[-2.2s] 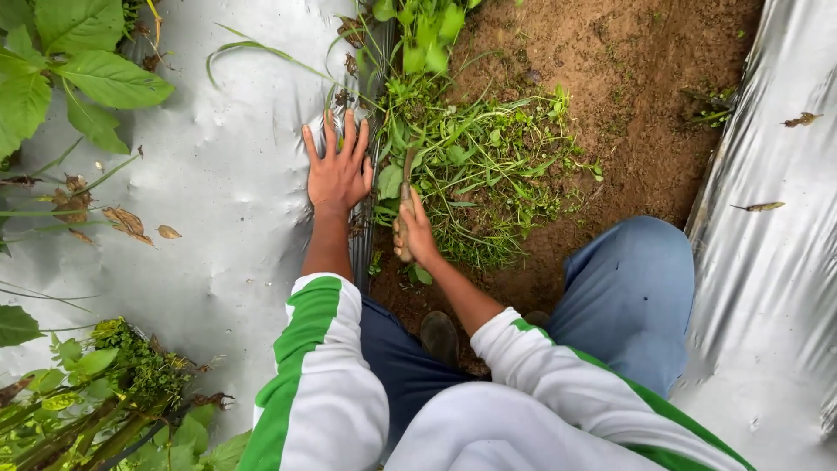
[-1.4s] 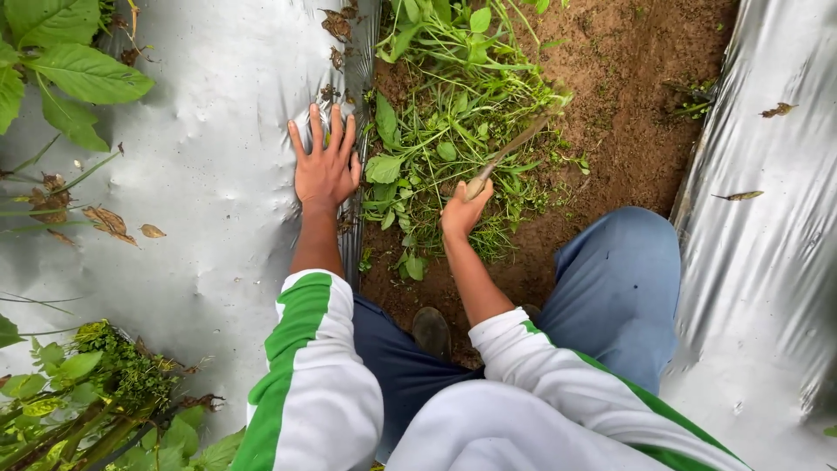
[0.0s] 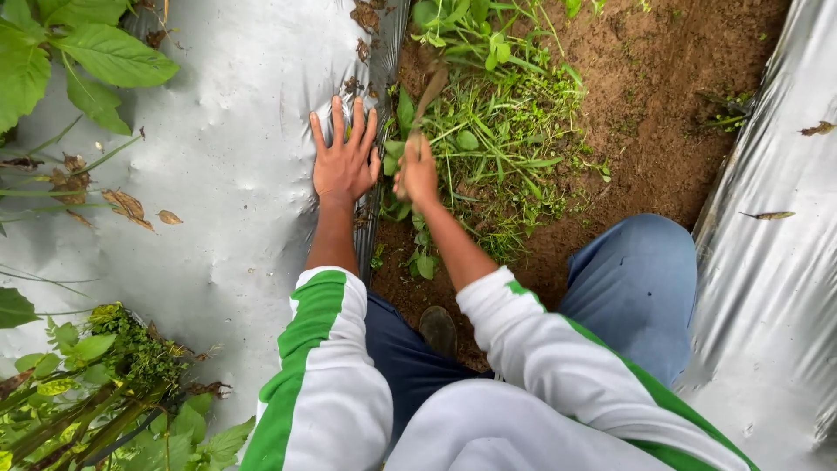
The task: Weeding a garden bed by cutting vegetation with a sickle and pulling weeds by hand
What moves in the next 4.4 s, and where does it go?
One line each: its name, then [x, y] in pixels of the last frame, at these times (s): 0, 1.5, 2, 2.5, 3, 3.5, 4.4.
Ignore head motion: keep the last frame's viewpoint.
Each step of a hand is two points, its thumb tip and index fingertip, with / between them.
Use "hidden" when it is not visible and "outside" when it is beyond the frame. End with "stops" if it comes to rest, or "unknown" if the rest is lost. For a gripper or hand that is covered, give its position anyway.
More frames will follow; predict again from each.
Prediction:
sickle with wooden handle: [424, 105] [429, 132] [459, 139] [443, 31] [478, 45] [522, 149] [497, 129]
right hand: [410, 140]/[419, 133] [414, 179]/[422, 161] [422, 189]/[424, 185] [399, 73]/[420, 75] [434, 88]/[470, 78] [494, 165]/[496, 167] [529, 160]/[536, 166]

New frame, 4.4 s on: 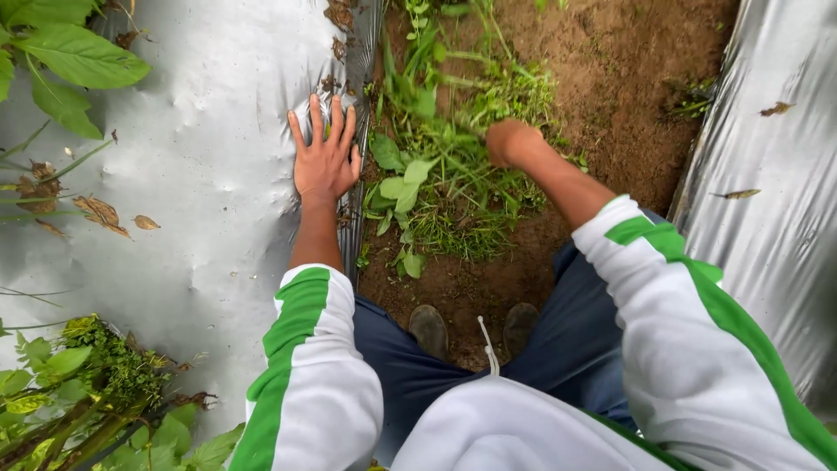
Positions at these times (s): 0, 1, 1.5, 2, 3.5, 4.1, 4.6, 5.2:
sickle with wooden handle: [468, 128] [500, 105] [518, 221] [578, 133] [557, 176] [605, 171] [639, 175] [476, 106]
bunch of cut green weeds: [451, 170] [455, 178] [446, 208] [456, 218] stops
left hand: [354, 143]/[352, 103] [359, 152]/[353, 107] [363, 154]/[355, 110] [360, 154]/[353, 109] [365, 158]/[355, 113] [362, 158]/[354, 114] [360, 154]/[353, 112] [367, 152]/[356, 109]
right hand: [502, 157]/[509, 163] [539, 124]/[544, 129] [556, 234]/[555, 232] [607, 147]/[624, 150] [593, 204]/[591, 204] [635, 206]/[644, 204] [672, 214]/[667, 193] [500, 134]/[500, 126]

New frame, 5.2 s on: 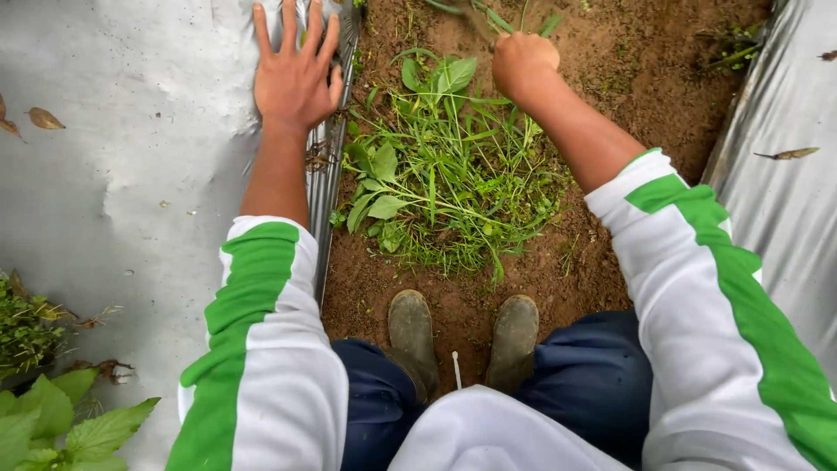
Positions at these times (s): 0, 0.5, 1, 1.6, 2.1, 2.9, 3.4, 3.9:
sickle with wooden handle: [483, 26] [457, 168] [513, 111] [434, 103] [424, 109] [405, 80] [421, 105] [419, 177]
bunch of cut green weeds: [451, 177] [443, 189] [450, 201] [459, 190] [459, 190] [459, 190] [459, 190] [453, 195]
left hand: [348, 70]/[337, 13] [340, 63]/[336, 12] [338, 58]/[324, 34] [337, 65]/[331, 8] [336, 68]/[327, 11] [331, 66]/[325, 11] [327, 65]/[321, 9] [327, 63]/[311, 59]
right hand: [509, 62]/[509, 57] [523, 180]/[481, 177] [548, 165]/[545, 156] [405, 152]/[429, 131] [394, 158]/[419, 135] [379, 125]/[399, 104] [401, 134]/[422, 114] [416, 241]/[403, 235]

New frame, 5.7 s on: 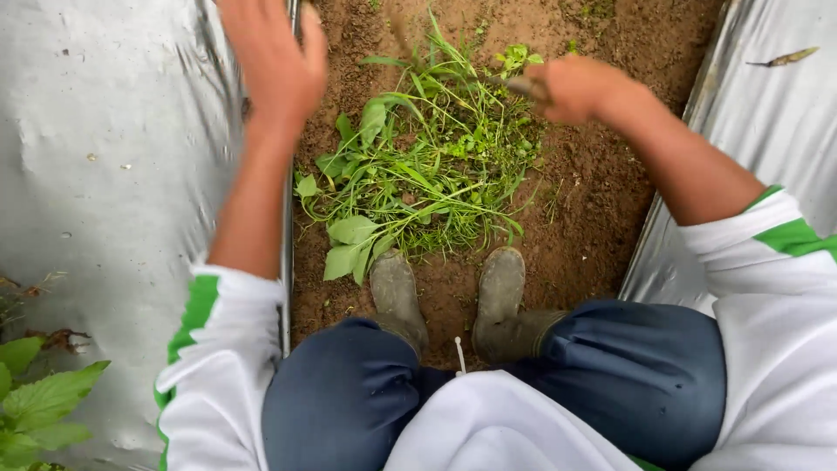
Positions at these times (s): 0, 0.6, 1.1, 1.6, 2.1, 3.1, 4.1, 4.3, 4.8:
sickle with wooden handle: [481, 79] [501, 124] [591, 103] [556, 88] [560, 132] [536, 160] [503, 156] [498, 162] [470, 186]
bunch of cut green weeds: [421, 160] [429, 161] [432, 143] [428, 129] [431, 128] [429, 131] [423, 127] [422, 128] [414, 133]
left hand: [309, 3]/outside [398, 210]/[433, 165] [393, 161]/[439, 139] [372, 155]/[388, 97] [399, 149]/[377, 101] [405, 142]/[378, 108] [440, 147]/[392, 114] [436, 147]/[388, 115] [417, 147]/[374, 119]
right hand: [542, 105]/[541, 110] [531, 158]/[543, 156] [576, 167]/[586, 152] [550, 157]/[559, 137] [546, 172]/[553, 159] [522, 189]/[528, 172] [488, 199]/[500, 167] [491, 197]/[499, 165] [479, 215]/[472, 182]

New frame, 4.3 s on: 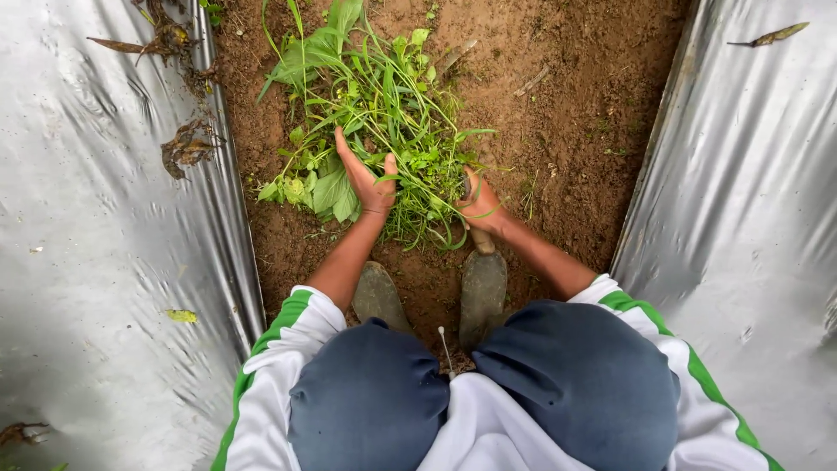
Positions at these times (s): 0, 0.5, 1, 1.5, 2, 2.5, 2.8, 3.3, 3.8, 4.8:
sickle with wooden handle: [462, 164] [436, 189] [456, 194] [612, 251] hidden hidden hidden hidden hidden hidden
bunch of cut green weeds: [377, 133] [369, 138] [391, 132] [504, 84] hidden hidden hidden hidden hidden hidden
left hand: [392, 156]/[336, 127] [373, 156]/[321, 129] [382, 154]/[326, 123] [460, 126]/[314, 14] unknown
right hand: [458, 203]/[464, 165] [449, 220]/[439, 183] [465, 227]/[453, 188] [629, 340]/[590, 232] unknown

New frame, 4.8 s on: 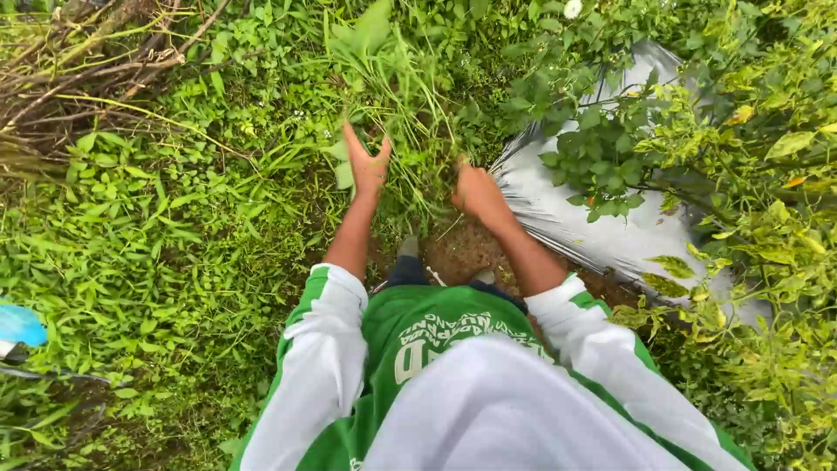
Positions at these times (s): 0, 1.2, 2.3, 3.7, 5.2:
sickle with wooden handle: [455, 157] [393, 112] [403, 154] [404, 185] [412, 179]
left hand: [384, 140]/[340, 116] [361, 155]/[353, 136] [399, 131]/[357, 72] [408, 125]/[390, 56] [368, 80]/[372, 100]
right hand: [457, 208]/[459, 174] [416, 161]/[413, 167] [419, 210]/[432, 210] [442, 248]/[455, 240] [444, 225]/[451, 224]

